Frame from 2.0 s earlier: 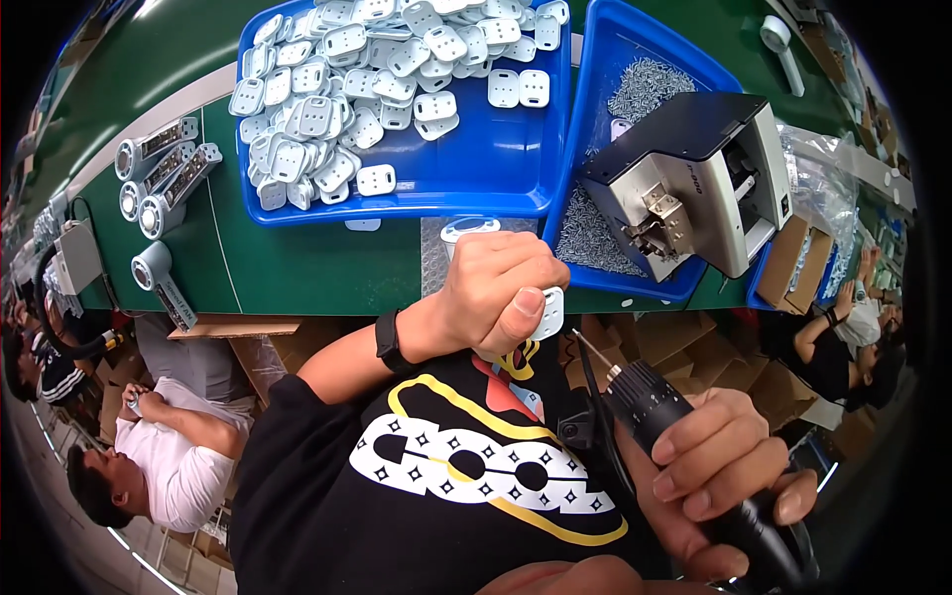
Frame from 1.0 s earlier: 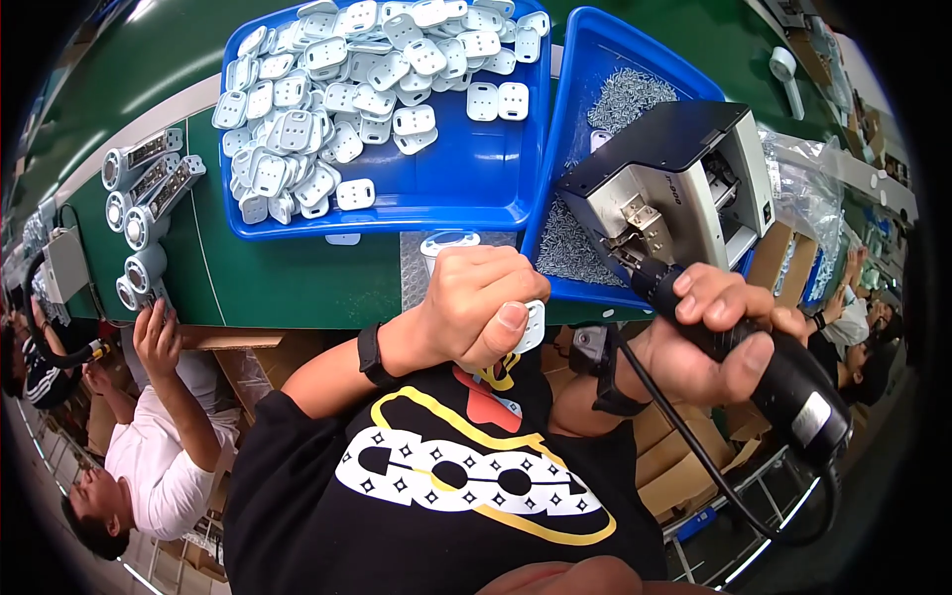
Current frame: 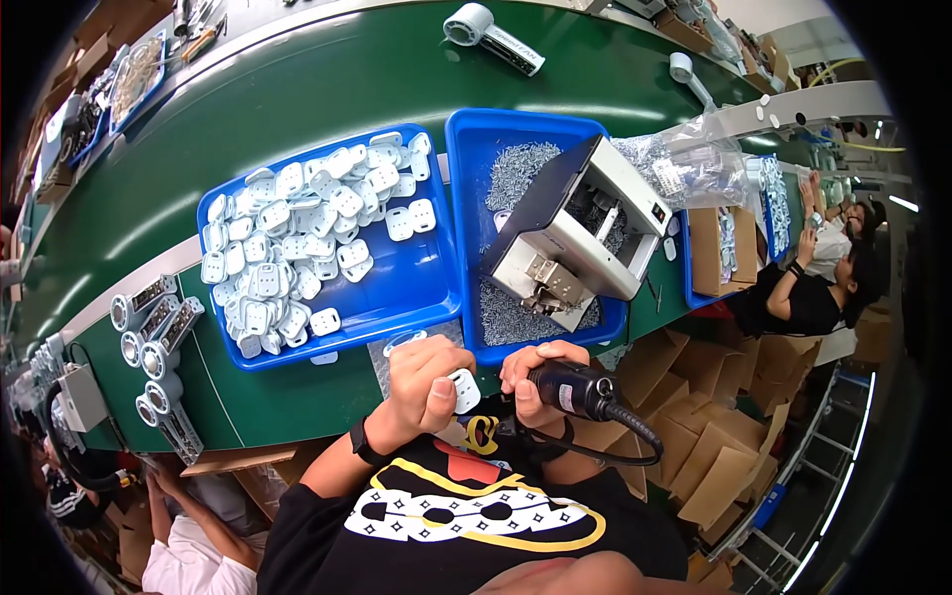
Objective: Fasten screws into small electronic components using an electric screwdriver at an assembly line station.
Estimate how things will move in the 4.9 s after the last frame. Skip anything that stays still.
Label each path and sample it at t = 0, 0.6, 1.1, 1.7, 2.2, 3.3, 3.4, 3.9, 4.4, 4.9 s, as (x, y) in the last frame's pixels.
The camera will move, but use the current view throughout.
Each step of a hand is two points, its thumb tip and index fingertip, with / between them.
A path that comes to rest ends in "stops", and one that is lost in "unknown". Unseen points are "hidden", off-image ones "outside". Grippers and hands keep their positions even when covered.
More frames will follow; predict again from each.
black electric screwdriver: (565, 388) (563, 374) (514, 381) (501, 361) (494, 357) (384, 249) (397, 205) stops
pale blue handheld fan: (433, 366) (429, 365) (417, 372) (396, 371) (394, 363) (343, 391) (348, 390) (335, 400) stops
thin metal rod: (652, 293) (652, 293) (652, 293) (652, 293) (652, 293) (652, 293) (652, 293) (645, 261) (570, 338) (576, 339)
left hand: (454, 380)/(468, 371) (457, 377)/(466, 369) (462, 385)/(460, 375) (455, 405)/(451, 382) (450, 397)/(447, 376) (324, 396)/(314, 385) (328, 390)/(320, 378) (432, 329)/(433, 289) (549, 239)/(572, 149) (548, 257)/(570, 170)
right hand: (507, 383)/(544, 349) (501, 372)/(535, 332) (467, 391)/(487, 343) (463, 407)/(464, 341) (455, 407)/(463, 328) (390, 264)/(375, 255) (425, 295)/(413, 284) (655, 278)/(661, 269) (578, 382)/(583, 377) (564, 393)/(570, 386)

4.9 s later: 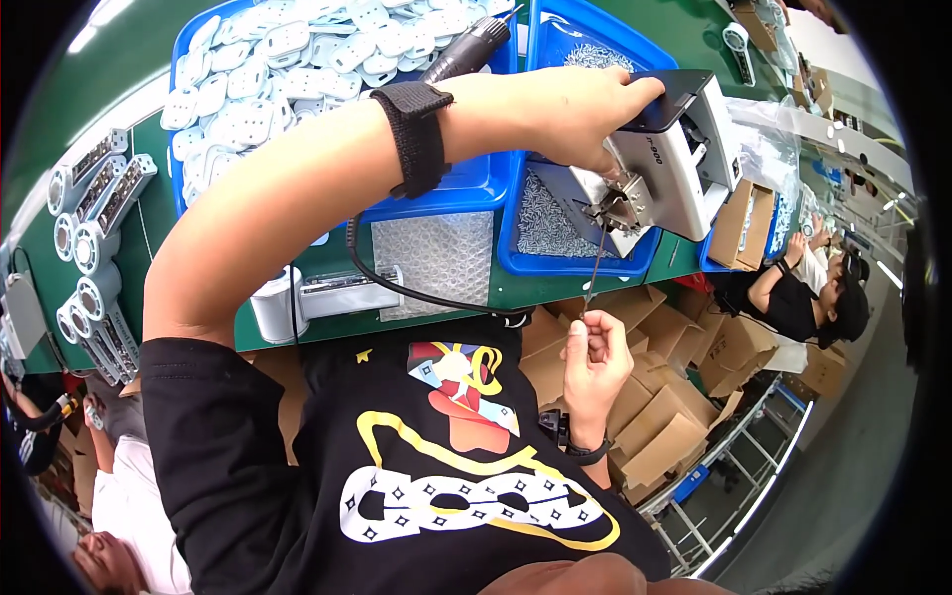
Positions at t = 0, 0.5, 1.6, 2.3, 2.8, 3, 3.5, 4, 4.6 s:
thin metal rod: (597, 268) (577, 273) (572, 271) (598, 264) (587, 259) (582, 261) (575, 260) (567, 249) hidden
left hand: (611, 170)/(658, 91) (611, 170)/(657, 93) (612, 163)/(659, 90) (610, 157)/(652, 77) (611, 158)/(655, 73) (607, 156)/(655, 71) (605, 157)/(658, 72) (604, 151)/(655, 69) (566, 152)/(619, 95)
right hand: (580, 324)/(586, 318) (543, 302)/(543, 295) (536, 299)/(536, 291) (587, 306)/(583, 283) (573, 302)/(570, 290) (570, 304)/(565, 293) (554, 310)/(548, 300) (599, 280)/(595, 270) (687, 249)/(695, 240)

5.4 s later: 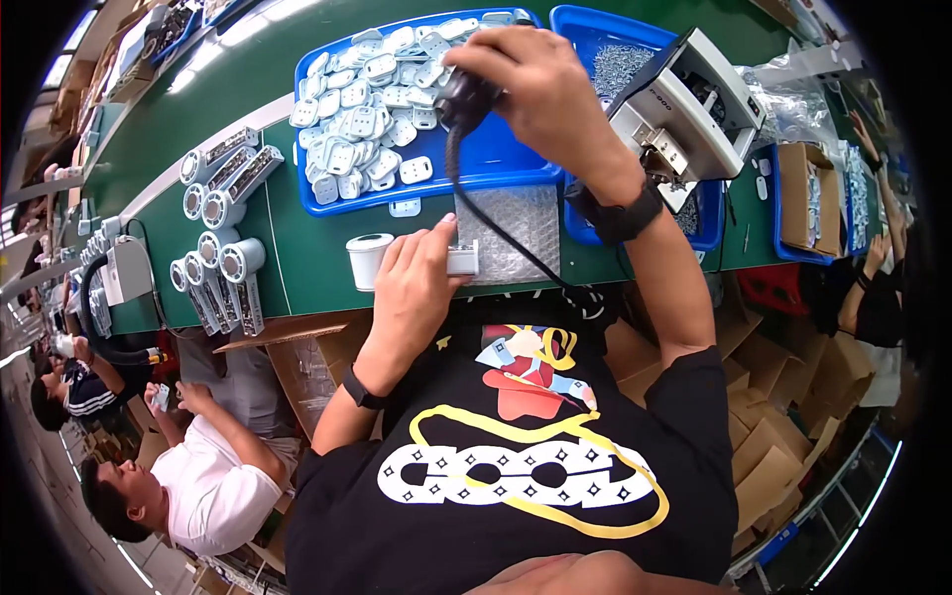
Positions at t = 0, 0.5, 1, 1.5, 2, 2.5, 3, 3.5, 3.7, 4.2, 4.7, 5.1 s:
black electric screwdriver: (476, 86) (695, 291) (772, 232) (728, 315) (727, 295) (761, 300) (519, 80) (580, 76) (601, 134) (618, 226) (672, 223) (762, 180)
pale blue handheld fan: (405, 260) (492, 252) (522, 227) (535, 228) (542, 235) (523, 233) outside outside stops
pale blue handheld fan: hidden hidden hidden (265, 260) (265, 260) (265, 260) (265, 260) (265, 260) (270, 287) (403, 288) (521, 229) (530, 226)
pale blue plastic end cap: hidden (499, 92) (499, 92) (499, 92) (499, 92) (499, 92) (498, 93) (510, 110) (514, 173) (528, 284) (549, 249) (564, 248)
left hand: (464, 278)/(455, 229) (530, 278)/(523, 210) (579, 263)/(566, 225) (592, 243)/(576, 224) (587, 253)/(589, 222) (570, 241)/(574, 203) (389, 2)/outside (261, 220)/(236, 199) (278, 311)/(251, 306) (456, 335)/(417, 270) (569, 295)/(562, 227) (588, 298)/(575, 228)
right hand: (493, 91)/(471, 53) (702, 352)/(745, 233) (803, 282)/(787, 150) (831, 443)/(872, 242) (786, 415)/(803, 212) (830, 417)/(836, 202) (507, 110)/(534, 65) (524, 97)/(544, 51) (519, 152)/(547, 95) (529, 282)/(559, 190) (634, 234)/(656, 171) (782, 164)/(773, 116)

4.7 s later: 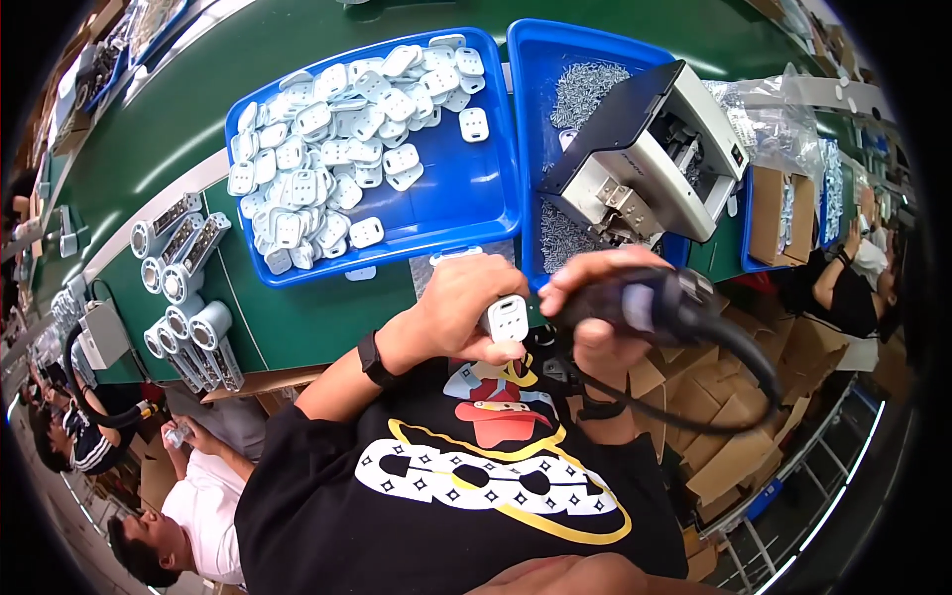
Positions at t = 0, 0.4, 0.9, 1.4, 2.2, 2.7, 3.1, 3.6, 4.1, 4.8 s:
black electric screwdriver: (632, 305) (730, 257) (717, 305) (669, 407) (661, 390) (687, 396) (723, 291) (722, 278) (651, 419) (690, 441)
pale blue plastic end cap: (507, 318) (522, 321) (530, 316) (542, 314) (538, 319) (517, 321) (521, 322) (526, 319) (531, 314) hidden
left hand: (529, 359)/(521, 290) (546, 366)/(534, 293) (549, 368)/(541, 287) (554, 373)/(543, 286) (555, 371)/(540, 288) (541, 332)/(532, 296) (517, 301)/(526, 304) (516, 293)/(533, 301) (520, 288)/(536, 295) (566, 285)/(550, 297)
right hand: (588, 346)/(621, 253) (757, 307)/(765, 217) (759, 388)/(783, 266) (683, 549)/(763, 424) (716, 524)/(777, 400) (735, 524)/(796, 405) (772, 372)/(788, 247) (774, 347)/(782, 233) (690, 562)/(748, 465) (718, 542)/(764, 456)

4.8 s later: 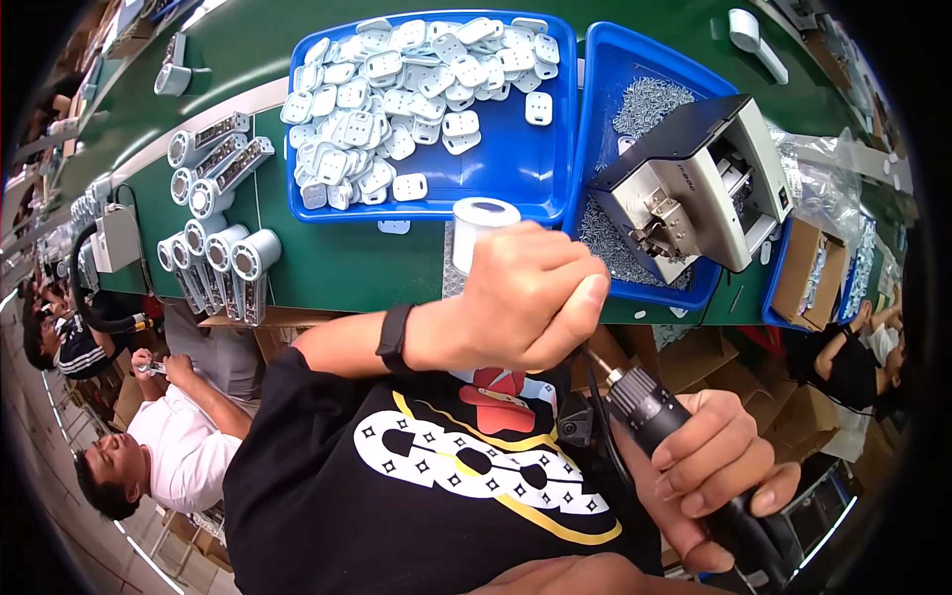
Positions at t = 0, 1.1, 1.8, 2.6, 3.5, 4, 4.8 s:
black electric screwdriver: (692, 464) (754, 270) (469, 69) (561, 174) (605, 290) (761, 335) (686, 420)
pale blue handheld fan: (509, 260) outside stops
pale blue handheld fan: (253, 271) (253, 271) (256, 267) (363, 305) (516, 269) stops
pale blue plastic end cap: hidden hidden hidden (501, 194) (535, 309) (550, 310) (561, 308)
left hand: (600, 278)/(579, 289) (719, 197)/(705, 111) (272, 274)/(240, 264) (424, 332)/(392, 268) (543, 340)/(552, 292) (551, 351)/(562, 286) (560, 341)/(571, 288)
right hand: (696, 577)/(762, 493) (755, 232)/(759, 225) (483, 109)/(507, 73) (491, 194)/(534, 122) (540, 311)/(594, 262) (795, 368)/(812, 308) (708, 559)/(791, 438)

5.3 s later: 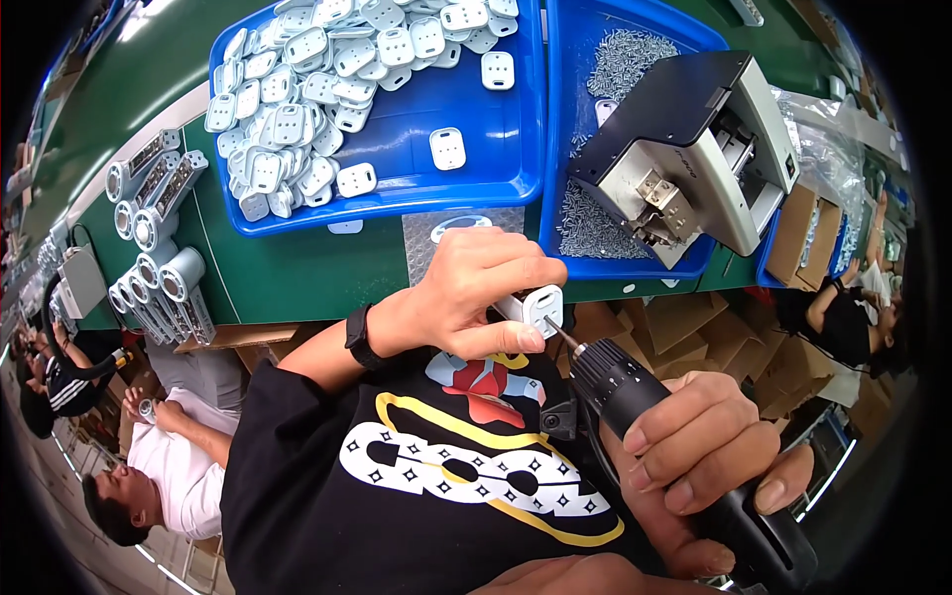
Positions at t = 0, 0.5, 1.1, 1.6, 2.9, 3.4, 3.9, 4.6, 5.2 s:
black electric screwdriver: (684, 454) (708, 438) (694, 463) (657, 174) (574, 328) (784, 369) (683, 485) (786, 320) (674, 476)
pale blue handheld fan: (503, 274) (503, 271) (506, 269) outside outside stops
pale blue handheld fan: (183, 289) (183, 289) (183, 289) (183, 289) (403, 324) (486, 278) (491, 278) (501, 280) (501, 279)
pale blue plastic end cap: (543, 311) (546, 308) (554, 301) outside hidden hidden hidden hidden hidden
pale blue plastic end cap: (448, 149) (448, 149) (448, 149) (448, 149) (471, 377) (520, 320) (533, 319) (543, 324) (548, 318)
left hand: (545, 349)/(552, 281) (545, 350)/(555, 280) (560, 350)/(563, 278) (442, 24)/outside (425, 400)/(393, 294) (524, 383)/(528, 293) (538, 381)/(544, 288) (543, 392)/(553, 293) (544, 391)/(557, 285)
right hand: (695, 587)/(779, 489) (758, 537)/(817, 434) (681, 579)/(761, 482) (568, 190)/(643, 158) (474, 365)/(524, 275) (798, 359)/(836, 332) (681, 593)/(777, 525) (806, 304)/(837, 269) (657, 569)/(748, 513)

